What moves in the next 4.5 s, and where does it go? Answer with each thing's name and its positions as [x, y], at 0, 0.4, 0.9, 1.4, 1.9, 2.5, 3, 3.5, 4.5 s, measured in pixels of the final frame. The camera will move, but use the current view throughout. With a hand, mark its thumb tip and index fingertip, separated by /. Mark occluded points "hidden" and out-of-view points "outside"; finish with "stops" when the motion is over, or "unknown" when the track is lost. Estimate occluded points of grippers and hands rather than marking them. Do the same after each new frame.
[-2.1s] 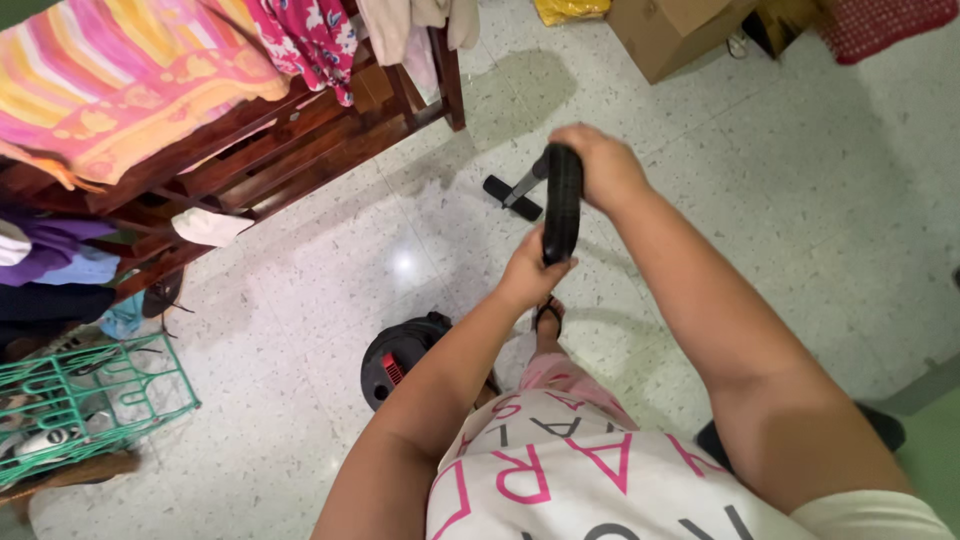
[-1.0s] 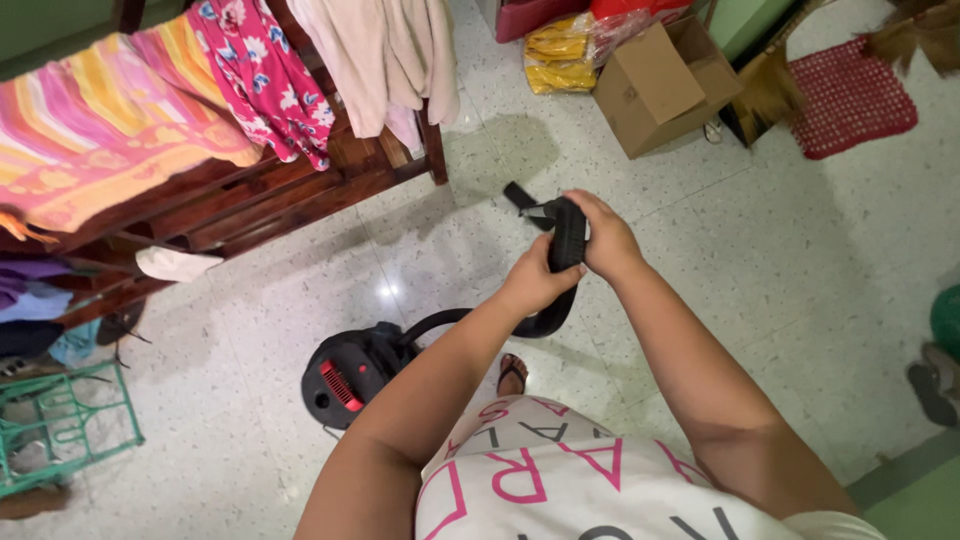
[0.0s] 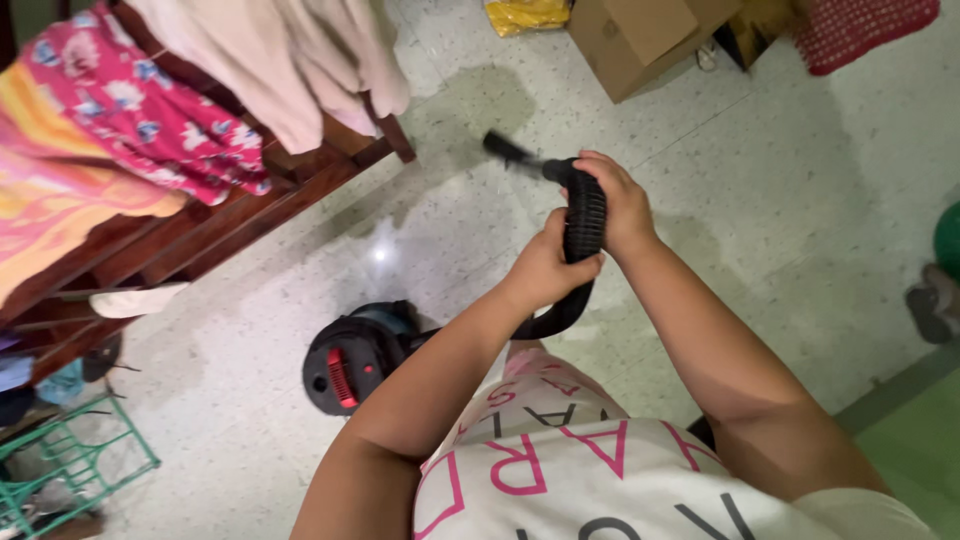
black vacuum wand with ribbed hose and floor nozzle: [558, 171] [577, 119] [542, 182] [518, 262] [585, 113] [549, 141] [489, 231] [559, 108] [496, 283]
left hand: [598, 263]/[577, 222] [585, 201]/[554, 160] [560, 266]/[528, 218] [551, 354]/[521, 299] [592, 200]/[568, 153] [561, 229]/[538, 188] [517, 326]/[489, 267] [560, 219]/[540, 165] [514, 348]/[483, 286]
right hand: [595, 173]/[583, 167] [588, 162]/[580, 132] [554, 185]/[542, 181] [540, 260]/[533, 249] [575, 156]/[577, 133] [545, 188]/[544, 163] [493, 261]/[493, 229] [564, 134]/[555, 128] [504, 290]/[496, 274]

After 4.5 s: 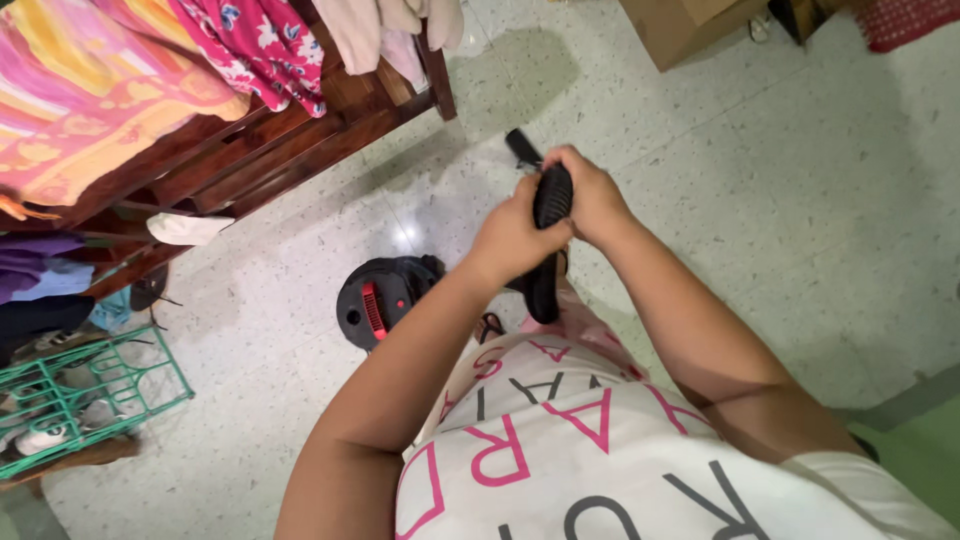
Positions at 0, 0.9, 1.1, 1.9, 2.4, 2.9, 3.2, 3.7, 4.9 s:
black vacuum wand with ribbed hose and floor nozzle: [550, 174] [644, 76] [641, 87] [563, 295] [665, 244] [591, 235] [565, 246] [636, 236] [829, 135]
left hand: [567, 230]/[538, 176] [637, 141]/[599, 107] [633, 148]/[601, 121] [573, 345]/[554, 289] [710, 300]/[671, 243] [601, 289]/[543, 246] [555, 303]/[520, 273] [633, 303]/[609, 280] [841, 225]/[814, 198]
right hand: [556, 188]/[550, 171] [641, 93]/[635, 71] [636, 102]/[630, 79] [559, 307]/[550, 277] [674, 225]/[654, 226] [563, 278]/[550, 244] [530, 291]/[518, 276] [622, 265]/[612, 255] [837, 161]/[828, 153]

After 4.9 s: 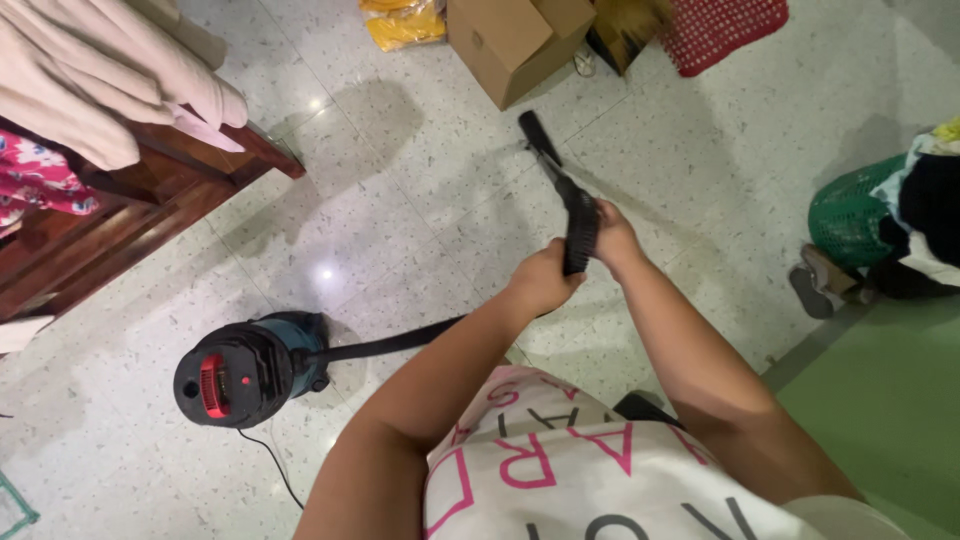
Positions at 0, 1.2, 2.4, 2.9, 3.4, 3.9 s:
black vacuum wand with ribbed hose and floor nozzle: [569, 192] [579, 201] [636, 185] [656, 109] [688, 82] [696, 90]
left hand: [582, 280]/[564, 253] [628, 277]/[602, 258] [689, 241]/[662, 233] [715, 151]/[685, 166] [756, 110]/[723, 131] [768, 123]/[720, 141]
right hand: [583, 213]/[583, 203] [587, 242]/[581, 209] [644, 181]/[636, 188] [668, 108]/[650, 116] [696, 82]/[680, 88] [707, 92]/[691, 101]

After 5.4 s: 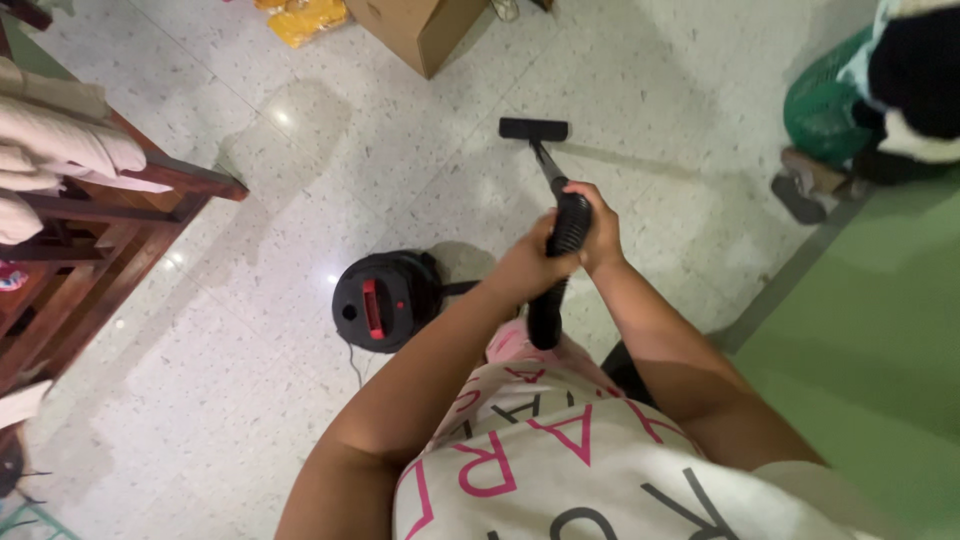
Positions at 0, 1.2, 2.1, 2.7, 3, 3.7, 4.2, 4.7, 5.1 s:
black vacuum wand with ribbed hose and floor nozzle: [562, 191] [446, 259] [588, 202] [456, 357] [421, 377] [571, 288] [484, 332] [411, 391] [451, 311]
black canister vacuum with red handle: [382, 301] [382, 301] [382, 301] [382, 301] [382, 301] [382, 301] [355, 279] [341, 295] [357, 277]
left hand: [580, 261]/[564, 217] [395, 320]/[416, 277] [537, 274]/[550, 222] [387, 403]/[423, 358] [350, 413]/[387, 374] [506, 345]/[520, 297] [447, 400]/[438, 355] [391, 481]/[383, 419] [439, 402]/[420, 371]
right hand: [562, 214]/[565, 193] [446, 269]/[458, 244] [575, 233]/[581, 216] [458, 360]/[474, 347] [422, 368]/[443, 357] [551, 309]/[559, 289] [482, 334]/[488, 311] [419, 389]/[426, 372] [451, 330]/[460, 314]

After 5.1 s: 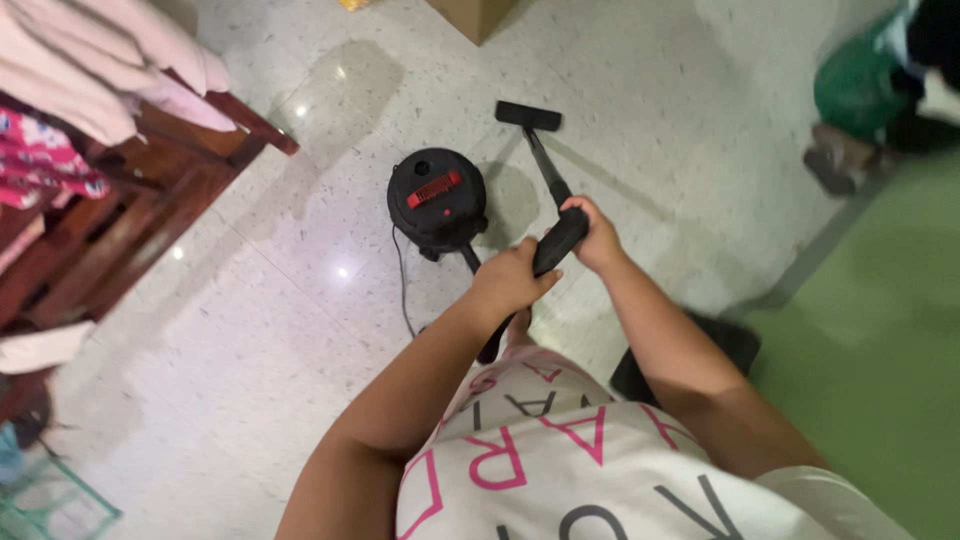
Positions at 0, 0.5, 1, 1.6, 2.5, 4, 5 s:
black vacuum wand with ribbed hose and floor nozzle: [562, 198] [504, 221] [471, 304] [510, 159] [511, 141] [447, 168] [319, 169]
black canister vacuum with red handle: [437, 199] [437, 199] [418, 229] [370, 372] stops
left hand: [560, 275]/[535, 253] [527, 283]/[497, 282] [489, 382]/[457, 379] [561, 233]/[528, 232] [591, 199]/[552, 213] [527, 183]/[501, 199] [419, 172]/[399, 195]
right hand: [550, 230]/[562, 211] [506, 263]/[502, 241] [479, 338]/[468, 316] [529, 195]/[519, 171] [512, 163]/[503, 132] [461, 186]/[443, 166] [358, 175]/[333, 171]

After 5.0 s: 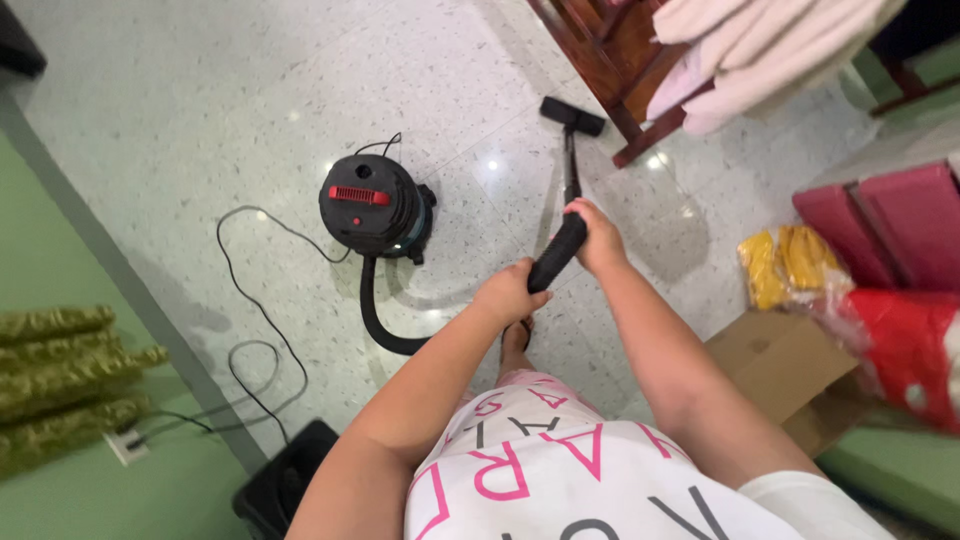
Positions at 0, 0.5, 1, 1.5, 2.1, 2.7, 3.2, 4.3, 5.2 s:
black vacuum wand with ribbed hose and floor nozzle: [573, 201] [541, 210] [508, 273] [541, 171] [525, 143] [447, 205] [475, 99] outside outside
black canister vacuum with red handle: [374, 206] [374, 206] [374, 206] [374, 206] [374, 206] [374, 206] [374, 206] [323, 99] [311, 57]
left hand: [549, 297]/[533, 270] [529, 293]/[505, 272] [490, 362]/[473, 310] [525, 259]/[513, 227] [525, 224]/[503, 206] [456, 255]/[436, 214] [496, 163]/[471, 128] [410, 100]/[382, 65] outside
right hand: [561, 234]/[569, 212] [520, 219]/[530, 194] [490, 272]/[512, 248] [529, 200]/[549, 176] [513, 185]/[522, 154] [458, 216]/[451, 191] [486, 140]/[489, 114] [387, 4]/outside outside

